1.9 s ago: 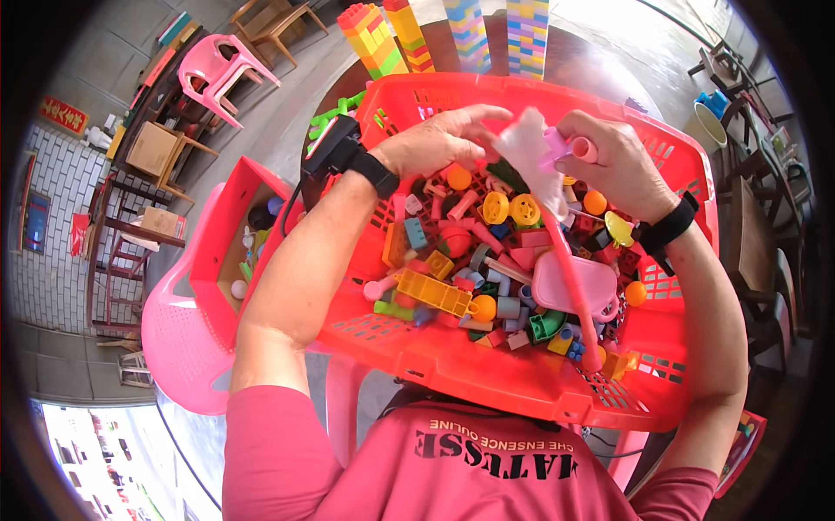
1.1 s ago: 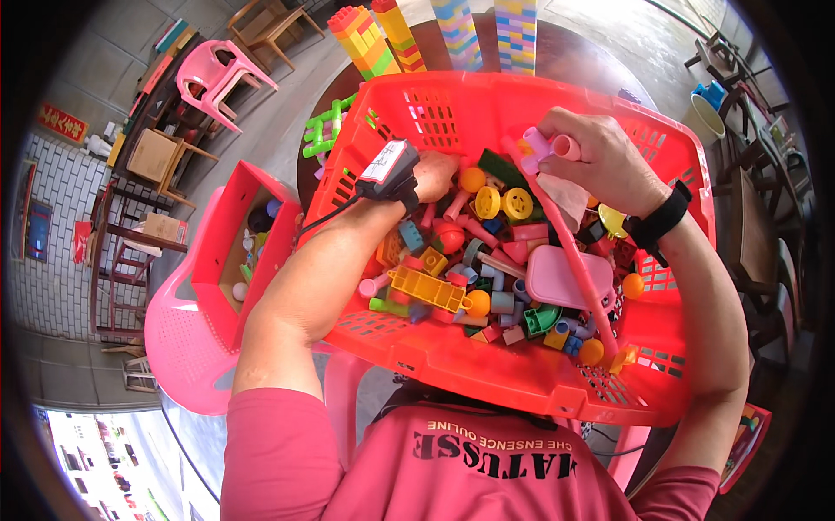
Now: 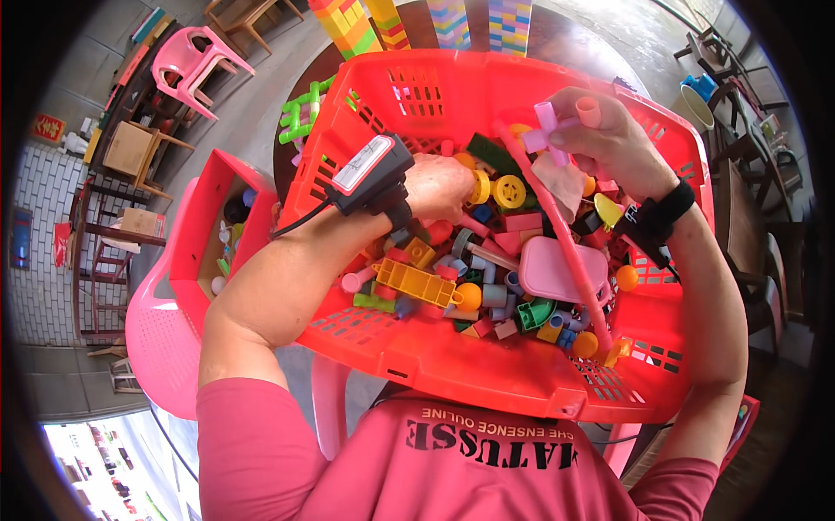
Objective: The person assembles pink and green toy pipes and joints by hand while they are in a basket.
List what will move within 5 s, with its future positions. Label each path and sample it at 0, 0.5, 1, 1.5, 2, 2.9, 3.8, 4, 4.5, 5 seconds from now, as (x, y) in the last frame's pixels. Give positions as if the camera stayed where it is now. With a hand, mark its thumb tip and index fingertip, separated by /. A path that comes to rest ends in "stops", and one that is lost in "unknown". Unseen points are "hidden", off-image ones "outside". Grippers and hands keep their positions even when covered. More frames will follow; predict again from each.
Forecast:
lilac cross pipe joint: (547, 132) (556, 128) (554, 125) (561, 116) (554, 137) (542, 135) (542, 135) (542, 142) stops
salmon pink pipe: (588, 112) (594, 110) (599, 111) (606, 109) (608, 124) (582, 134) (577, 125) stops
pink pipe: (461, 174) (481, 152) (505, 127) (503, 99) (500, 121) (501, 135) (506, 152) (511, 162) (511, 168) (511, 171)
pink pipe: hidden hidden hidden hidden hidden hidden (458, 126) (470, 131) (481, 227) (481, 227)
left hand: (443, 213)/(447, 207) (463, 226)/(464, 220) (485, 151)/(479, 136) (488, 96)/(494, 95) (523, 131)/(513, 125) (476, 165)/(477, 133) (446, 128)/(442, 115) (471, 128)/(459, 120) (421, 189)/(417, 184) (458, 178)/(457, 160)
right hand: (555, 136)/(546, 121) (563, 136)/(555, 121) (561, 131)/(565, 118) (568, 127)/(566, 109) (554, 141)/(558, 120) (555, 148)/(558, 130) (555, 149)/(555, 118) (560, 152)/(559, 129) stops

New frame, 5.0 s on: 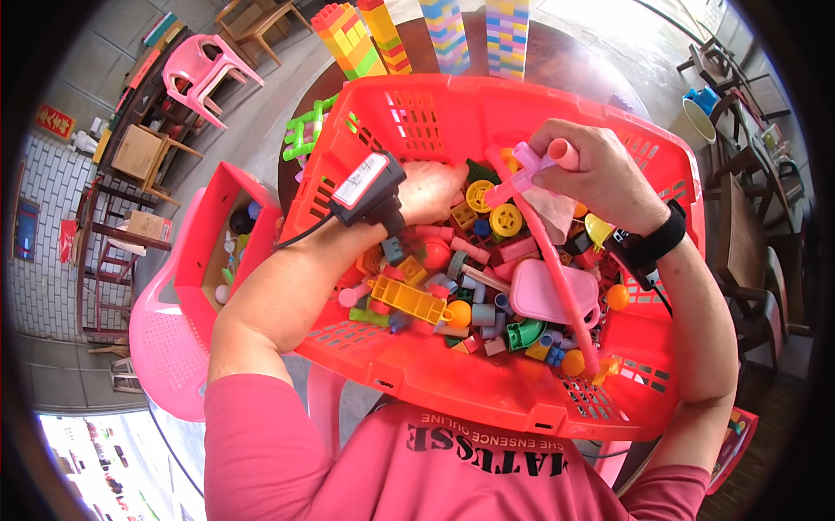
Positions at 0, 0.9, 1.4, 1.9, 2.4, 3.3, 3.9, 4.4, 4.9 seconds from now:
lilac cross pipe joint: (527, 171) (526, 170) (519, 174) (526, 176) (528, 167) (527, 181) (534, 197) (532, 177) (536, 167)
salmon pink pipe: (564, 154) (563, 151) (561, 163) (565, 162) (569, 155) (567, 165) (573, 172) (552, 157) (561, 153)
pink pipe: (498, 195) (499, 196) (496, 209) (500, 212) (504, 199) (517, 221) (515, 240) (521, 220) (534, 209)
pink pipe: hidden hidden (478, 134) (480, 138) (464, 131) (480, 165) (498, 182) (506, 173) (496, 168)
left hand: (454, 198)/(453, 181) (437, 235)/(431, 225) (464, 113)/(470, 101) (488, 136)/(484, 123) (487, 138)/(474, 115) (498, 174)/(491, 172) (515, 196)/(506, 189) (528, 179)/(513, 177) (380, 192)/(384, 186)
right hand: (547, 177)/(545, 153) (542, 180)/(543, 160) (530, 185)/(532, 165) (535, 188)/(533, 167) (540, 178)/(538, 151) (535, 195)/(530, 171) (534, 211)/(538, 191) (528, 187)/(524, 163) (544, 183)/(536, 156)

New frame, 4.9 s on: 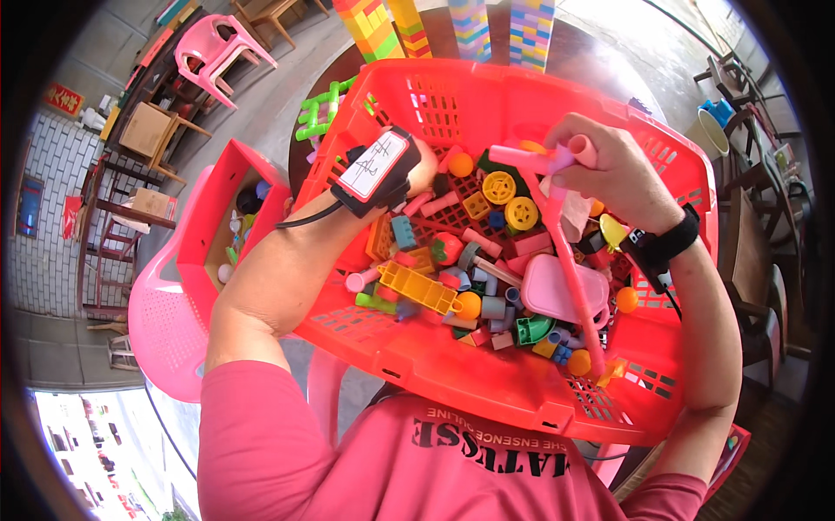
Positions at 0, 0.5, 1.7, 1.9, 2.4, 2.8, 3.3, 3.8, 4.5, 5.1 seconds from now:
lilac cross pipe joint: (557, 162) (553, 161) (553, 164) (548, 174) (551, 168) (559, 158) (551, 188) (547, 187) (531, 137) (548, 121)
salmon pink pipe: (583, 150) (574, 147) (590, 146) (584, 158) (588, 158) (597, 145) (585, 172) (593, 176) (595, 137) (612, 122)
pink pipe: (553, 203) (557, 195) hidden hidden (597, 210) (600, 220) (603, 233) (607, 247) hidden hidden
pink pipe: (517, 159) (515, 174) (535, 196) (535, 208) (534, 205) (542, 198) (533, 237) (533, 240) (514, 178) (526, 156)
pink pipe: hidden hidden (516, 151) (517, 171) (519, 143) (523, 146) (526, 170) (531, 159) (500, 126) (505, 93)
left hand: (393, 177)/(397, 171) (382, 192)/(381, 183) (508, 160)/(516, 155) (508, 181)/(508, 173) (514, 152)/(519, 142) (515, 145)/(522, 142) (535, 148)/(531, 158) (553, 142)/(553, 154) (502, 97)/(510, 119) (433, 210)/(419, 195)
right hand: (565, 178)/(558, 150) (563, 171)/(562, 150) (566, 175)/(563, 155) (566, 184)/(561, 165) (563, 177)/(557, 158) (566, 168)/(562, 151) (546, 201)/(554, 174) (550, 202)/(563, 160) (563, 158)/(563, 149) (575, 142)/(572, 130)

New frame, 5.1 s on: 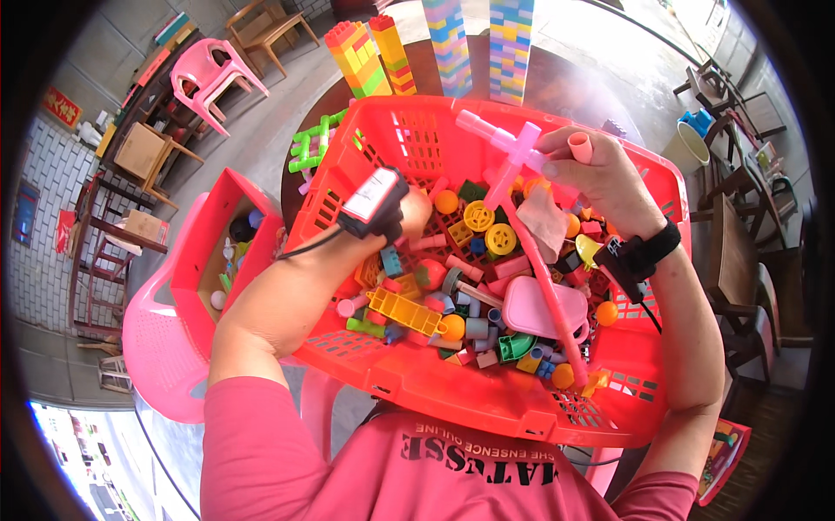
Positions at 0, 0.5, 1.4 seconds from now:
pink pipe: (480, 128) (481, 127) (500, 123)
pink pipe: (427, 242) (428, 230) (432, 199)
left hand: (418, 239)/(405, 225) (444, 247)/(429, 240) (462, 137)/(470, 145)
right hand: (545, 169)/(543, 157) (546, 183)/(537, 165) (557, 181)/(541, 159)

